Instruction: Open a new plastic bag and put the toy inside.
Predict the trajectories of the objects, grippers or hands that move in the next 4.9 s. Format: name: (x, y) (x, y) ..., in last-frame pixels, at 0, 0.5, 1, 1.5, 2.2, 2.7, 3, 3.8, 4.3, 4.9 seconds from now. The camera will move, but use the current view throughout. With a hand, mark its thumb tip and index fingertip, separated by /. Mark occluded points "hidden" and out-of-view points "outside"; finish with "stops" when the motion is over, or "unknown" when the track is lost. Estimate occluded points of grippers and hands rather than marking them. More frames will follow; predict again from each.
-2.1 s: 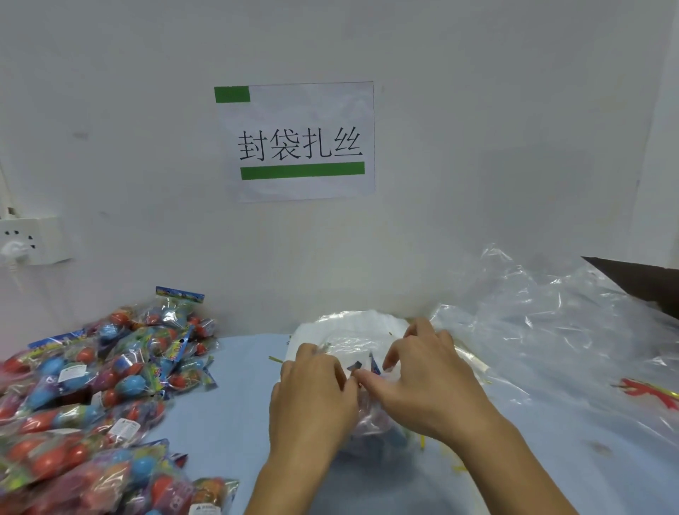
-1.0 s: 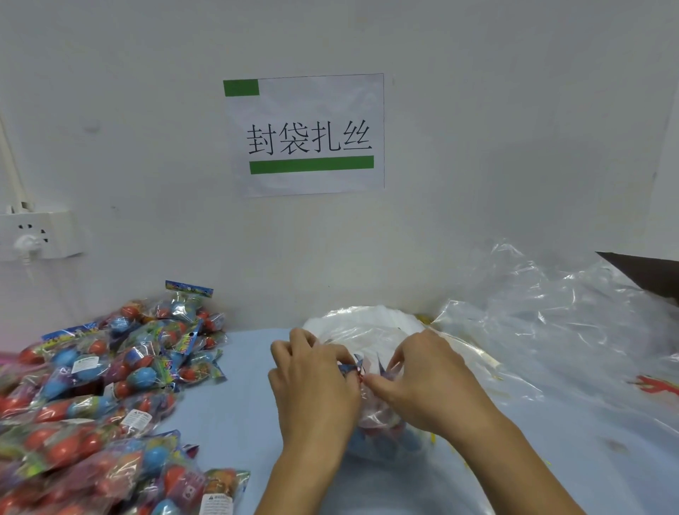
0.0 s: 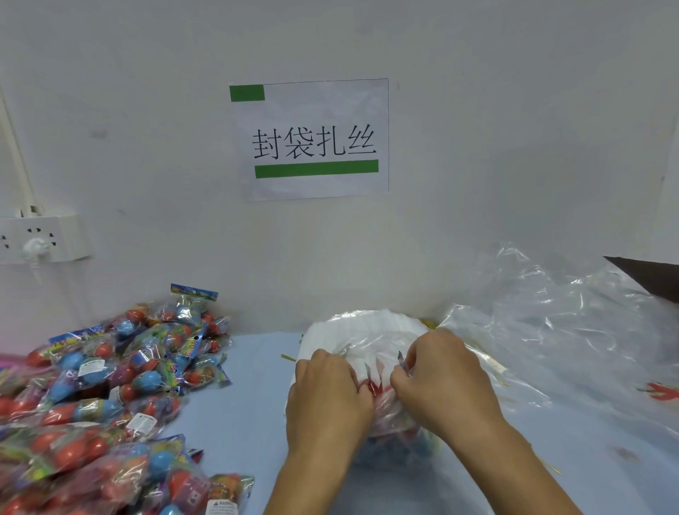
clear plastic bag of toy packets: (388, 418) (389, 417) (392, 419) (384, 416) (376, 421) (375, 418) (374, 421) (371, 423) (378, 424) (381, 420)
left hand: (357, 376)/(352, 399) (369, 367)/(365, 353) (380, 372)/(375, 391) (329, 346)/(352, 338) (328, 355)/(328, 348) (315, 361)/(333, 350) (350, 352)/(344, 367) (332, 381)/(332, 384) (351, 382)/(348, 394) (340, 365)/(342, 369)
right hand: (390, 354)/(418, 375) (394, 352)/(416, 376) (401, 348)/(414, 372) (397, 346)/(399, 356) (390, 377)/(367, 385) (401, 379)/(380, 361) (388, 367)/(379, 361) (381, 379)/(362, 384) (371, 366)/(361, 369) (409, 368)/(381, 368)

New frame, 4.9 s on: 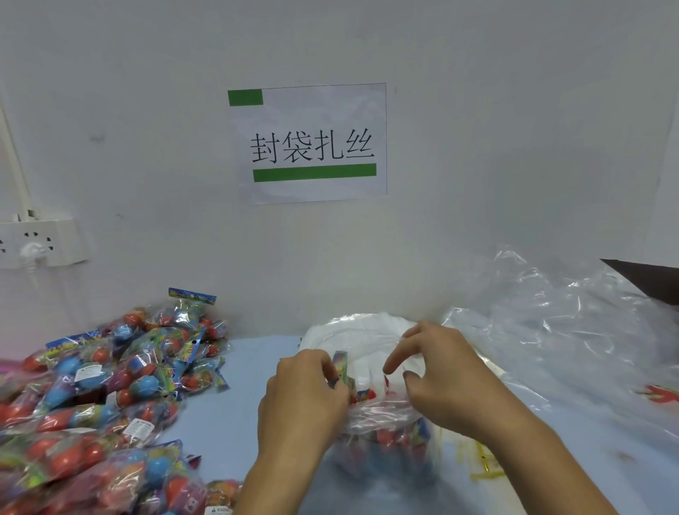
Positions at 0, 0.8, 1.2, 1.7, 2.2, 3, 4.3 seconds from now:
clear plastic bag of toy packets: (380, 425) (379, 425) (385, 426) (395, 427) (390, 425) (385, 425) (371, 409)
left hand: (338, 369)/(341, 373) (360, 405)/(350, 412) (355, 369)/(340, 376) (412, 379)/(383, 406) (374, 348)/(359, 384) (315, 335)/(342, 347) (366, 350)/(371, 354)
right hand: (408, 372)/(379, 372) (386, 386)/(374, 389) (392, 373)/(386, 367) (409, 393)/(433, 395) (410, 363)/(428, 388) (439, 332)/(405, 337) (355, 408)/(354, 355)

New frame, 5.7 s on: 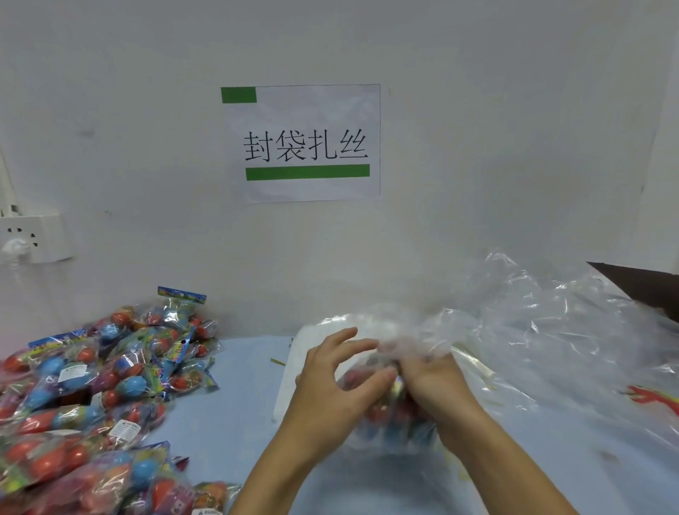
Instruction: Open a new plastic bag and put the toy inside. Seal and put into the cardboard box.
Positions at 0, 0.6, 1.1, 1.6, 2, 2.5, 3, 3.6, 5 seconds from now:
clear plastic bag of toy packets: (388, 404) (362, 381) (368, 399) (379, 367) (359, 395) (401, 374) (372, 384) (390, 429) (368, 406)
left hand: (409, 378)/(388, 348) (354, 338)/(344, 331) (343, 334)/(386, 367) (406, 393)/(376, 331) (335, 331)/(376, 347) (429, 437)/(399, 340) (361, 379)/(362, 359) (406, 364)/(406, 377) (339, 350)/(347, 344)
right hand: (388, 360)/(377, 366) (363, 330)/(353, 329) (366, 333)/(355, 330) (395, 327)/(394, 329) (358, 331)/(347, 321) (410, 324)/(415, 331) (365, 346)/(357, 339) (393, 383)/(384, 399) (404, 362)/(393, 356)

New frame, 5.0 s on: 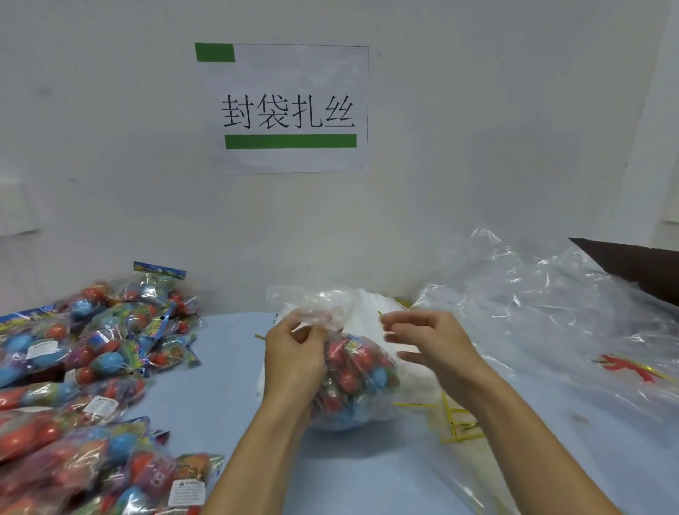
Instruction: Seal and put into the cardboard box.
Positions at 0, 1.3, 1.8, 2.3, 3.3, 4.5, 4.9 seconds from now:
clear plastic bag of toy packets: (352, 377) (364, 393) (360, 389) (363, 392) (381, 393) (389, 394) (387, 399)
left hand: (323, 323)/(332, 317) (359, 327)/(373, 327) (350, 314)/(354, 313) (351, 323)/(359, 322) (358, 333)/(371, 314) (365, 335)/(379, 331) (365, 332)/(377, 333)
right hand: (389, 334)/(378, 328) (355, 332)/(364, 358) (370, 333)/(350, 342) (355, 339)/(349, 341) (365, 333)/(355, 330) (377, 334)/(372, 350) (374, 341)/(361, 350)

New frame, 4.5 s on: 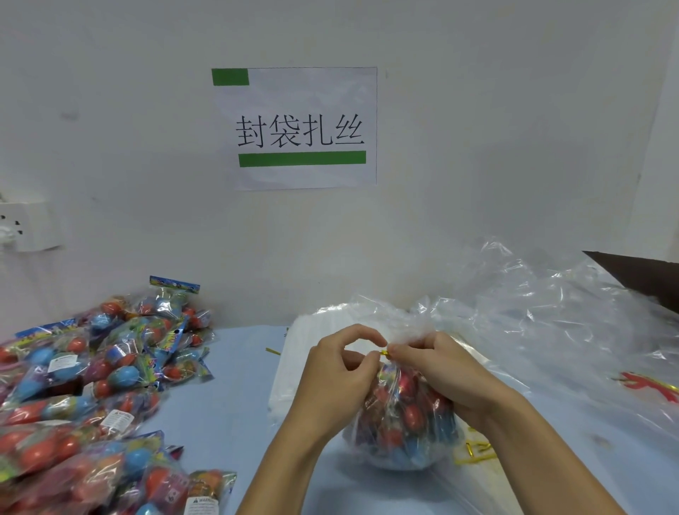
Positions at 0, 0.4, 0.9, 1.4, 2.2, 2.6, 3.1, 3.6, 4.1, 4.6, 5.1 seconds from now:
clear plastic bag of toy packets: (401, 412) (400, 417) (401, 416) (391, 417) (372, 399) (373, 407) (371, 412) (373, 414) (376, 413) (372, 415) (371, 415)
gold twist tie: (383, 351) (377, 358) (382, 356) (376, 346) (366, 337) (363, 341) (368, 343) (369, 342) (374, 345) (373, 352) (378, 352)
left hand: (376, 351)/(390, 348) (377, 349)/(389, 350) (384, 359)/(392, 354) (373, 349)/(380, 361) (369, 347)/(370, 346) (374, 337)/(376, 359) (363, 340)/(377, 351) (367, 342)/(378, 357) (376, 346)/(378, 353) (367, 356)/(378, 350) (367, 352)/(384, 340)
right hand: (389, 350)/(383, 366) (385, 357)/(373, 366) (388, 355)/(379, 367) (376, 344)/(371, 360) (370, 329)/(368, 337) (371, 336)/(368, 349) (362, 344)/(364, 353) (368, 345)/(363, 353) (371, 345)/(365, 355) (370, 335)/(366, 348) (376, 338)/(368, 351)

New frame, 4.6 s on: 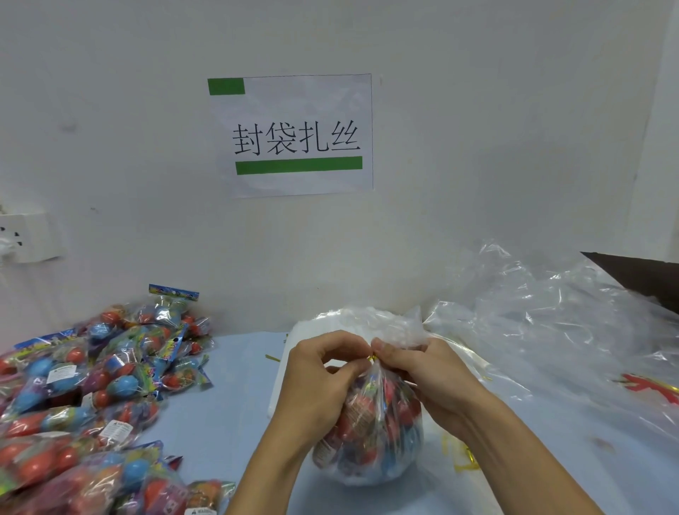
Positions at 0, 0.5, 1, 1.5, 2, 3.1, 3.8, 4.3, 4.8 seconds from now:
clear plastic bag of toy packets: (370, 422) (369, 422) (374, 424) (378, 410) (376, 414) (411, 401) (371, 369) (437, 394) hidden
gold twist tie: (371, 358) (376, 358) (376, 360) (373, 349) (370, 351) (400, 338) hidden hidden hidden
left hand: (365, 362)/(375, 356) (365, 358)/(382, 346) (373, 352)/(382, 353) (365, 342)/(378, 363) (366, 346)/(384, 378) (413, 354)/(422, 347) (364, 332)/(350, 324) (409, 339)/(406, 342) unknown
right hand: (368, 341)/(364, 354) (373, 344)/(367, 356) (369, 342)/(366, 356) (367, 330)/(379, 344) (366, 334)/(376, 345) (399, 314)/(409, 336) (383, 320)/(378, 331) (430, 394)/(412, 382) unknown

